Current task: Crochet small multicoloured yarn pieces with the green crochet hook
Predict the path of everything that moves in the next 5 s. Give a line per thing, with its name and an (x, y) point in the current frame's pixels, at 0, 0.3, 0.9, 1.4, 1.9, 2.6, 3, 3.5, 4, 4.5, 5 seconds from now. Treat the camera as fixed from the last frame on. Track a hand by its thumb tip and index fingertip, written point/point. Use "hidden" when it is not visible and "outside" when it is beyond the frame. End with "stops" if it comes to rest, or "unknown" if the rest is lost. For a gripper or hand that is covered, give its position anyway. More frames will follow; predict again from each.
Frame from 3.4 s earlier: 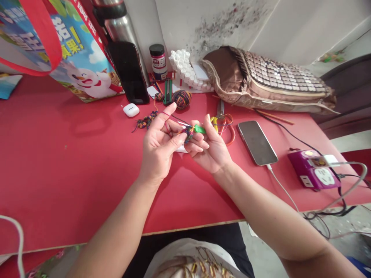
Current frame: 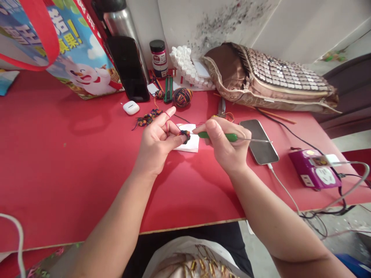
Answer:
green crochet hook: (219, 136) (206, 146) (198, 152) (214, 144) (223, 133) (217, 131) (210, 126) (205, 131) (205, 127) (200, 134) (199, 128)
small multicoloured crochet piece: (185, 136) (180, 132) (178, 133) (182, 136) (184, 141) (188, 138) (185, 128) (184, 135) (184, 131) (180, 133) (181, 129)
left hand: (194, 138)/(180, 110) (187, 132)/(179, 114) (190, 129)/(175, 99) (190, 133)/(180, 103) (186, 136)/(187, 108) (194, 135)/(186, 108) (189, 128)/(179, 105) (189, 132)/(180, 111) (187, 132)/(179, 109) (185, 128)/(175, 108) (188, 127)/(174, 104)
right hand: (206, 117)/(191, 136) (184, 148)/(178, 135) (182, 143)/(175, 136) (193, 135)/(189, 145) (206, 120)/(199, 135) (206, 114)/(199, 131) (210, 105)/(193, 126) (197, 121)/(195, 131) (197, 117)/(192, 123) (197, 125)/(187, 129) (198, 117)/(186, 122)

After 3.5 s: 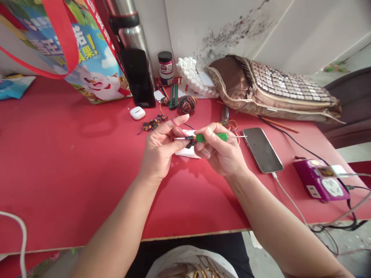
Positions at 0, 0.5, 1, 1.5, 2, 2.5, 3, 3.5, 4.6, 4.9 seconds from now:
green crochet hook: (211, 137) (211, 134) (207, 140) (205, 135) (205, 137) (204, 141) (206, 143) (216, 137) (212, 137) (207, 136)
small multicoloured crochet piece: (191, 141) (190, 137) (186, 139) (187, 135) (186, 136) (185, 138) (187, 138) (186, 138) (189, 139) (191, 140)
left hand: (195, 139)/(187, 118) (194, 138)/(185, 116) (192, 134)/(182, 114) (194, 133)/(182, 111) (193, 135)/(177, 113) (196, 136)/(180, 113) (197, 138)/(183, 117) (193, 137)/(182, 116) (197, 136)/(187, 114) (199, 139)/(189, 116)
right hand: (204, 128)/(201, 137) (204, 124)/(198, 130) (204, 132)/(193, 136) (205, 124)/(193, 128) (201, 127)/(191, 132) (203, 131)/(188, 134) (200, 138)/(189, 131) (214, 122)/(201, 131) (215, 112)/(200, 130) (211, 115)/(197, 129)

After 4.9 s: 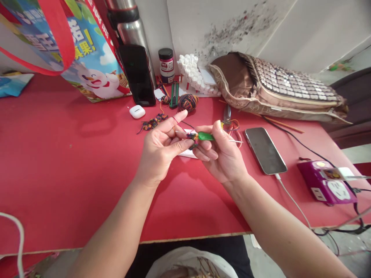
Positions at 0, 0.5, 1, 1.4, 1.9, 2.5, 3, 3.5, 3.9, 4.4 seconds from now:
green crochet hook: (209, 137) (208, 135) (210, 136) (203, 130) (205, 131) (203, 127) (199, 127) (204, 125) stops
small multicoloured crochet piece: (192, 140) (190, 136) (187, 135) (186, 130) (188, 135) (187, 130) (188, 131) (196, 132) (197, 135) (198, 136)
left hand: (200, 139)/(190, 115) (195, 135)/(187, 113) (195, 135)/(185, 112) (193, 140)/(183, 110) (193, 141)/(188, 116) (191, 136)/(185, 117) (195, 141)/(186, 115) (197, 140)/(188, 116) (198, 142)/(192, 116) (201, 140)/(192, 118)
right hand: (214, 114)/(198, 129) (209, 119)/(197, 126) (203, 131)/(194, 126) (198, 124)/(191, 121) (198, 124)/(194, 123) (196, 121)/(193, 119) (196, 121)/(192, 120) (203, 115)/(200, 118) (206, 116)/(203, 119) (202, 117)/(199, 120)

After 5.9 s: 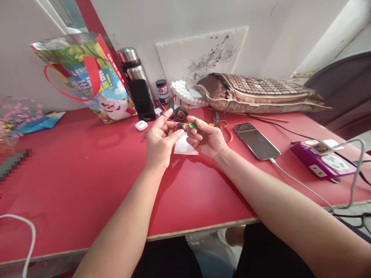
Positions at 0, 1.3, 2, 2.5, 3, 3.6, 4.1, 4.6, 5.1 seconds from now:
green crochet hook: (194, 125) (189, 128) (187, 130) (191, 127) (193, 125) (195, 124) (197, 123) (196, 123) (194, 125)
small multicoloured crochet piece: (183, 127) (175, 128) stops
left hand: (186, 130)/(174, 110) (180, 128)/(168, 113) (179, 126)/(169, 111) (177, 128)/(170, 113) (176, 128)/(169, 113) (177, 128)/(170, 112) (175, 126)/(169, 112) stops
right hand: (192, 121)/(189, 118) (185, 123)/(180, 122) (180, 127)/(174, 123) (186, 125)/(181, 120) (188, 122)/(183, 120) (191, 120)/(185, 120) stops

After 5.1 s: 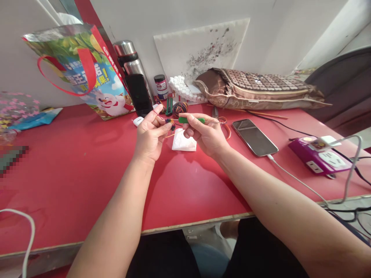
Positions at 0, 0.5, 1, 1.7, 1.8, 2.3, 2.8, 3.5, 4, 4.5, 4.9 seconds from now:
green crochet hook: (191, 120) (189, 122) (188, 123) (186, 127) (185, 125) (190, 120) (192, 119) (193, 120) (192, 119) (195, 119) (195, 119)
left hand: (175, 122)/(165, 106) (177, 123)/(159, 100) (178, 122)/(163, 103) (180, 122)/(159, 102) (177, 120)/(161, 102) (173, 122)/(163, 103) (172, 123)/(163, 104) (169, 123)/(163, 105) (166, 124)/(162, 107) (169, 124)/(163, 104) (172, 120)/(161, 100)
right hand: (187, 114)/(182, 115) (179, 120)/(176, 121) (181, 116)/(175, 118) (180, 127)/(170, 120) (180, 125)/(171, 116) (185, 118)/(177, 116) (188, 116)/(180, 114) (188, 116)/(182, 115) (187, 116)/(182, 115) (189, 115)/(184, 115) (190, 115)/(184, 114)

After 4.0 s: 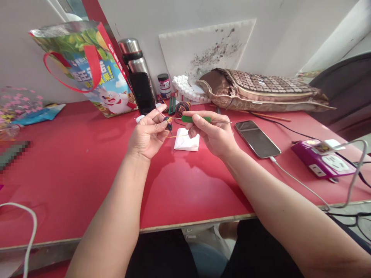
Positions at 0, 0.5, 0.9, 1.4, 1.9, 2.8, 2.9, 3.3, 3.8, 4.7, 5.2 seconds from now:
left hand: (169, 123)/(165, 106) (172, 124)/(166, 104) (175, 119)/(165, 99) (174, 120)/(163, 101) (171, 123)/(164, 104) (172, 125)/(164, 106) (171, 125)/(164, 106) (170, 125)/(163, 105) (174, 127)/(172, 105) (172, 126)/(173, 112) (174, 124)/(170, 100)
right hand: (192, 116)/(185, 115) (193, 114)/(188, 114) (194, 114)/(188, 113) (191, 118)/(186, 116) (188, 122)/(183, 118) (185, 126)/(178, 123) (185, 125)/(179, 122) (186, 125)/(180, 123) (193, 121)/(190, 120) (192, 121)/(189, 121) (194, 117)/(189, 118)

